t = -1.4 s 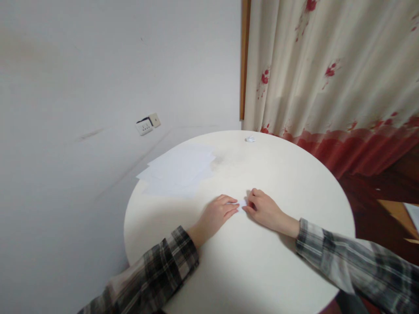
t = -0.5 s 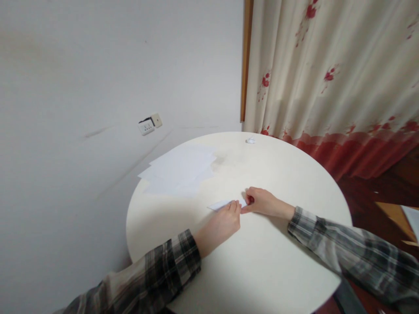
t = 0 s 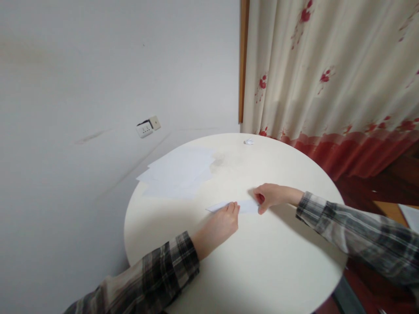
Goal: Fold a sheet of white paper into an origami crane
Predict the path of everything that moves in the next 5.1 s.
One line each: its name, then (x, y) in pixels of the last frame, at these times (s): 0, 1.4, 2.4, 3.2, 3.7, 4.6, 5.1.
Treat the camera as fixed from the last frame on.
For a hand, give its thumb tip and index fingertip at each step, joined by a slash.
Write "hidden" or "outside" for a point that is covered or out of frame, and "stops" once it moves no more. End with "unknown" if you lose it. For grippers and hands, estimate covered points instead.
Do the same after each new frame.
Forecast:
white folded paper crane: (242, 207) (236, 194) (232, 193) (239, 190) (238, 190) (243, 192) (238, 176)
left hand: (231, 217)/(237, 210) (230, 200)/(231, 194) (219, 205)/(229, 201) (239, 193)/(241, 188) (240, 190)/(241, 188) (237, 202)/(242, 200) (234, 179)/(237, 179)
right hand: (260, 214)/(261, 204) (246, 218)/(238, 197) (246, 217)/(238, 198) (245, 213)/(240, 197) (244, 211)/(239, 197) (257, 190)/(253, 194) (271, 167)/(266, 168)

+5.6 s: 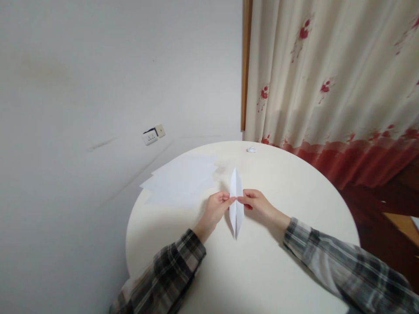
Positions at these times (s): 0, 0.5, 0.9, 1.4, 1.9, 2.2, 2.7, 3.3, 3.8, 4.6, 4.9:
white folded paper crane: (236, 201) (238, 199) (239, 197) (241, 200) (241, 201) (242, 201) (242, 203) (242, 199) (243, 188) (239, 200) (238, 197)
left hand: (239, 197)/(235, 199) (239, 195)/(235, 195) (240, 196)/(233, 191) (242, 197)/(242, 195) (242, 198)/(241, 195) (245, 202)/(238, 196) (240, 201)/(236, 202) (243, 198)/(232, 197) (239, 192)/(237, 187) (236, 208)/(237, 211) (236, 203)/(235, 205)
right hand: (237, 197)/(246, 204) (241, 195)/(244, 197) (242, 194)/(247, 189) (244, 195)/(244, 195) (244, 196)/(242, 196) (241, 199)/(240, 198) (247, 197)/(241, 202) (242, 198)/(247, 196) (246, 192)/(248, 186) (243, 208)/(244, 211) (242, 202)/(244, 205)

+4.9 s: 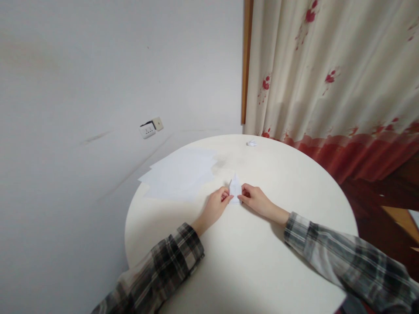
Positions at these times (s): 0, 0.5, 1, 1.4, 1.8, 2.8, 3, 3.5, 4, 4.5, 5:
white folded paper crane: (235, 190) (234, 190) (234, 193) (234, 192) (233, 193) (236, 179) (238, 179) (236, 177) (240, 180) (238, 187) (238, 187)
left hand: (232, 196)/(232, 198) (230, 197)/(229, 198) (232, 197)/(234, 189) (231, 198)/(233, 188) (231, 199)/(230, 187) (232, 190)/(226, 179) (237, 191)/(237, 183) (239, 193)/(237, 185) (238, 196)/(237, 191) (232, 194)/(235, 195) (231, 192)/(234, 191)
right hand: (238, 196)/(240, 199) (238, 195)/(241, 195) (237, 195)/(231, 190) (234, 199)/(231, 189) (238, 201)/(231, 188) (241, 186)/(243, 175) (242, 181)/(241, 178) (241, 183)/(241, 186) (235, 193)/(241, 189) (239, 191)/(241, 192) (241, 190)/(243, 190)

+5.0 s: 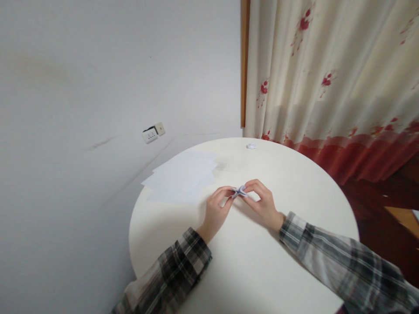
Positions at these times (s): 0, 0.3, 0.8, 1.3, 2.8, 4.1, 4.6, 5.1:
white folded paper crane: (239, 192) (238, 186) (236, 196) (235, 203) (237, 188) (239, 191) (237, 194) (238, 197)
left hand: (233, 196)/(235, 196) (237, 197)/(233, 191) (236, 196)/(233, 202) (232, 193)/(233, 198) (235, 195)/(233, 193) (231, 194)/(232, 188) (231, 194)/(232, 194) (232, 195)/(237, 194)
right hand: (242, 195)/(244, 195) (238, 196)/(246, 196) (236, 201)/(247, 203) (236, 207)/(247, 207) (246, 188)/(246, 186) (245, 189)/(244, 191) (242, 194)/(242, 195) (242, 194)/(242, 196)

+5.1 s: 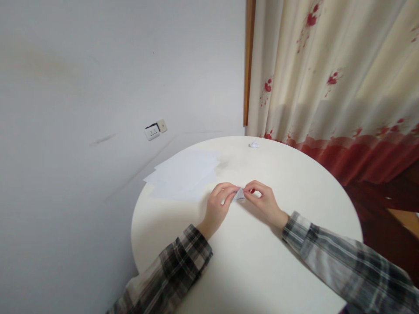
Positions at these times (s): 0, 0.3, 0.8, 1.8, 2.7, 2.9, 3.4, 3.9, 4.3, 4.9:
left hand: (234, 192)/(239, 191) (234, 194)/(239, 189) (237, 195)/(237, 194) (235, 193)/(237, 194) (232, 193)/(229, 192) (236, 196)/(233, 191) (234, 193)/(237, 191) (233, 196)/(238, 196) (230, 195)/(233, 197) (230, 195)/(231, 197)

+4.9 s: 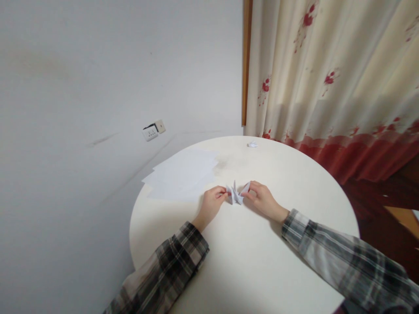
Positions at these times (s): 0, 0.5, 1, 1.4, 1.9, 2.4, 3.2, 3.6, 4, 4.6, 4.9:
left hand: (228, 194)/(230, 195) (228, 194)/(227, 195) (227, 194)/(227, 195) (226, 196)/(226, 197) (232, 196)/(233, 197) (229, 197)/(229, 198) (229, 200)/(237, 196) (228, 199)/(238, 196) (227, 199)/(238, 197) (228, 198)/(234, 190) (227, 192)/(224, 184)
right hand: (242, 193)/(244, 195) (246, 193)/(243, 195) (246, 194)/(245, 195) (246, 195)/(245, 196) (243, 194)/(245, 195) (245, 197)/(248, 197) (248, 198)/(240, 196) (247, 198)/(238, 196) (247, 197)/(241, 192) (246, 197)/(245, 191) (248, 191)/(249, 187)

